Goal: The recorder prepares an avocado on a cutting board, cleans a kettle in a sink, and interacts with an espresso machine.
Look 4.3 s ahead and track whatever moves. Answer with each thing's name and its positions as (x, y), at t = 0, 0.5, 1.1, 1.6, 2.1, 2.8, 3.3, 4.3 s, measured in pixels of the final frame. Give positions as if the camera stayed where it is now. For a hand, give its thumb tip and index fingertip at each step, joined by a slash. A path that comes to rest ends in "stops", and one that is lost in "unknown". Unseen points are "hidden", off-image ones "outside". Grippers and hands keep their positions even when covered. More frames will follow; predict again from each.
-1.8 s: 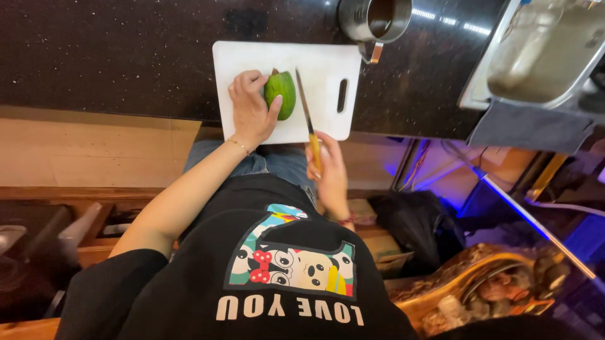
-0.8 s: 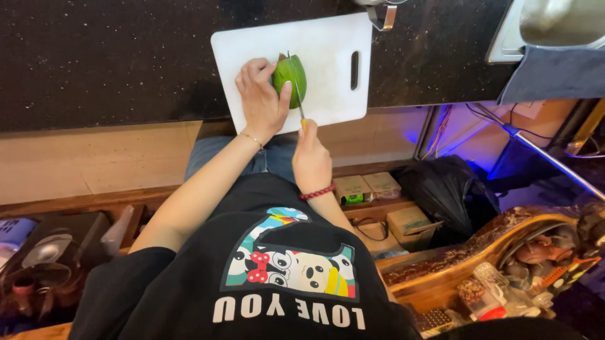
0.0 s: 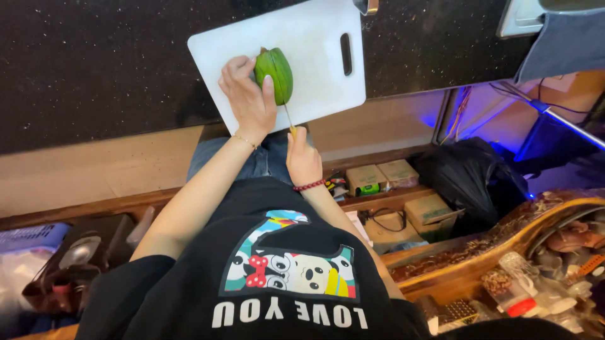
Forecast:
yellow-handled knife: (287, 113) (285, 113) (292, 113) (297, 115) (282, 92) (298, 109) (308, 109) (319, 84)
green avocado, later one half: (274, 76) (275, 75) (275, 68) (278, 69) (276, 72) (288, 83) (281, 79) (252, 74)
avocado half: hidden hidden hidden hidden hidden hidden (308, 88) (350, 82)
left hand: (273, 75)/(254, 56) (270, 77)/(254, 56) (275, 99)/(281, 84) (280, 105)/(282, 82) (284, 88)/(272, 58) (286, 72)/(276, 64) (289, 64)/(276, 62) (302, 87)/(275, 53)
right hand: (289, 133)/(299, 126) (285, 136)/(293, 133) (293, 138)/(301, 135) (296, 141)/(305, 139) (283, 123)/(293, 118) (299, 132)/(308, 128) (308, 132)/(318, 125) (331, 111)/(326, 110)

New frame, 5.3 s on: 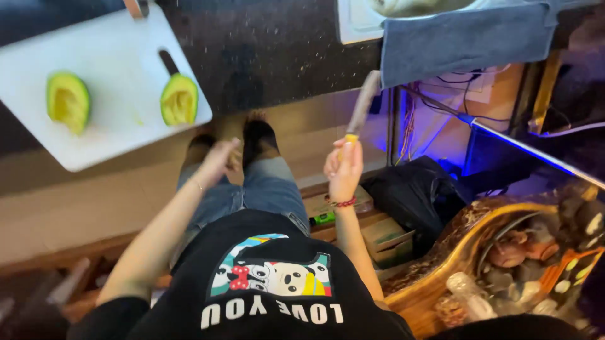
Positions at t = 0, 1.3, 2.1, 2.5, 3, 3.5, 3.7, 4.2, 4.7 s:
yellow-handled knife: (355, 127) outside hidden hidden hidden outside outside outside outside
avocado pit: (233, 159) outside outside outside hidden hidden hidden hidden hidden
left hand: (235, 143)/(238, 151) outside outside outside outside outside outside outside outside
right hand: (344, 146)/(333, 148) outside outside outside outside outside outside outside outside

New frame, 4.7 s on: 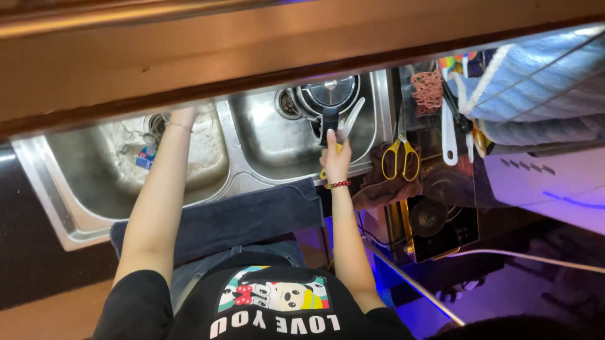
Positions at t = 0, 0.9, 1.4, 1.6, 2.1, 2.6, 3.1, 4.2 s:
yellow-handled knife: (346, 132) (342, 101) (331, 124) (336, 139) (335, 205) (252, 252) (223, 259) (174, 291)
black and steel electric kettle: (327, 99) (308, 111) (296, 108) (303, 124) (303, 159) (260, 187) (246, 191) (219, 214)
left hand: (197, 66)/(194, 63) (278, 126)/(282, 125) (277, 143)/(285, 146) (279, 159)/(290, 165) (257, 187)/(267, 200) (235, 216)/(253, 231) (223, 219)/(245, 234) (218, 254)/(238, 261)
right hand: (332, 129)/(328, 129) (324, 98)/(329, 111) (312, 128)/(320, 140) (315, 153)/(321, 166) (308, 216)/(307, 214) (231, 275)/(240, 264) (203, 281)/(212, 267) (156, 318)/(173, 284)

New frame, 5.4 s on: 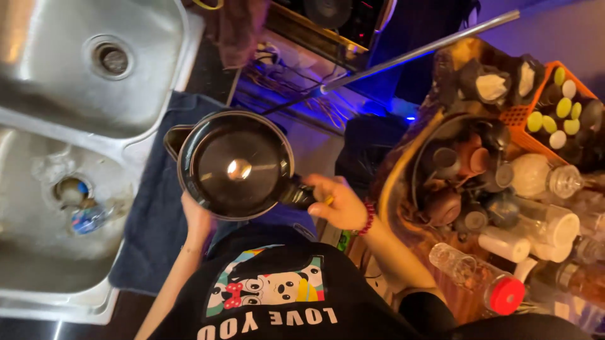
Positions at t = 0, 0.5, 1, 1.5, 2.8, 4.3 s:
yellow-handled knife: (328, 199) (405, 48) (401, 7) (388, 11) (391, 39) outside
black and steel electric kettle: (236, 168) (357, 6) outside outside outside outside
left hand: (209, 186)/(207, 176) (307, 25)/(312, 30) (310, 5)/(312, 10) (333, 21)/outside (332, 32)/(316, 5) (348, 8)/outside
right hand: (309, 207)/(306, 188) (383, 55)/(386, 46) (377, 15)/(383, 4) (370, 16)/outside (370, 40)/(378, 36) (382, 10)/(384, 6)

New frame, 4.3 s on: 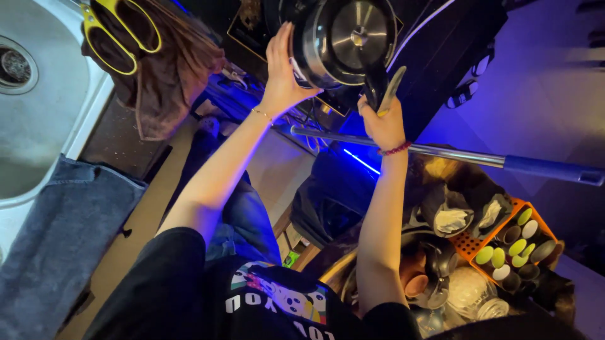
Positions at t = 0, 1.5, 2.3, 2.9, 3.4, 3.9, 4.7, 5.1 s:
yellow-handled knife: (389, 96) (319, 120) (261, 164) outside outside outside outside outside
left hand: (322, 86)/(283, 23) (296, 96)/(266, 45) (210, 193)/(194, 168) outside outside outside outside outside
right hand: (360, 103)/(364, 101) (343, 114)/(342, 111) (250, 170)/(253, 164) outside outside outside outside outside

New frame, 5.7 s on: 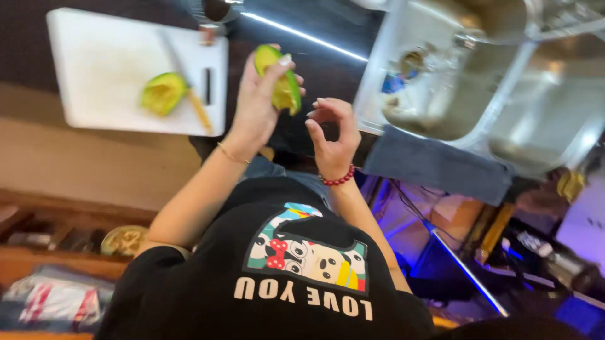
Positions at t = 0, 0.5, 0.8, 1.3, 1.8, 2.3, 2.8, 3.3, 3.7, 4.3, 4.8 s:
green avocado, later one half: (278, 79) (428, 112) (428, 113) (413, 124) (424, 97) (423, 99) (429, 99) (436, 106) (432, 107) (419, 104) (427, 98)
left hand: (281, 62)/(275, 45) (443, 100)/(432, 88) (447, 98)/(442, 99) (446, 113)/(438, 122) (433, 81)/(436, 81) (427, 89)/(430, 79) (443, 86)/(451, 84) (446, 86)/(444, 88) (447, 91)/(440, 87) (433, 100)/(440, 83) (438, 94)/(449, 82)
right hand: (309, 115)/(316, 102) (446, 138)/(452, 138) (444, 133)/(447, 131) (452, 119)/(446, 120) (435, 108)/(447, 100) (445, 111)/(453, 106) (454, 110)/(454, 106) (457, 107)/(469, 96) (456, 108)/(465, 100) (453, 101)/(450, 100) (460, 109)/(454, 101)

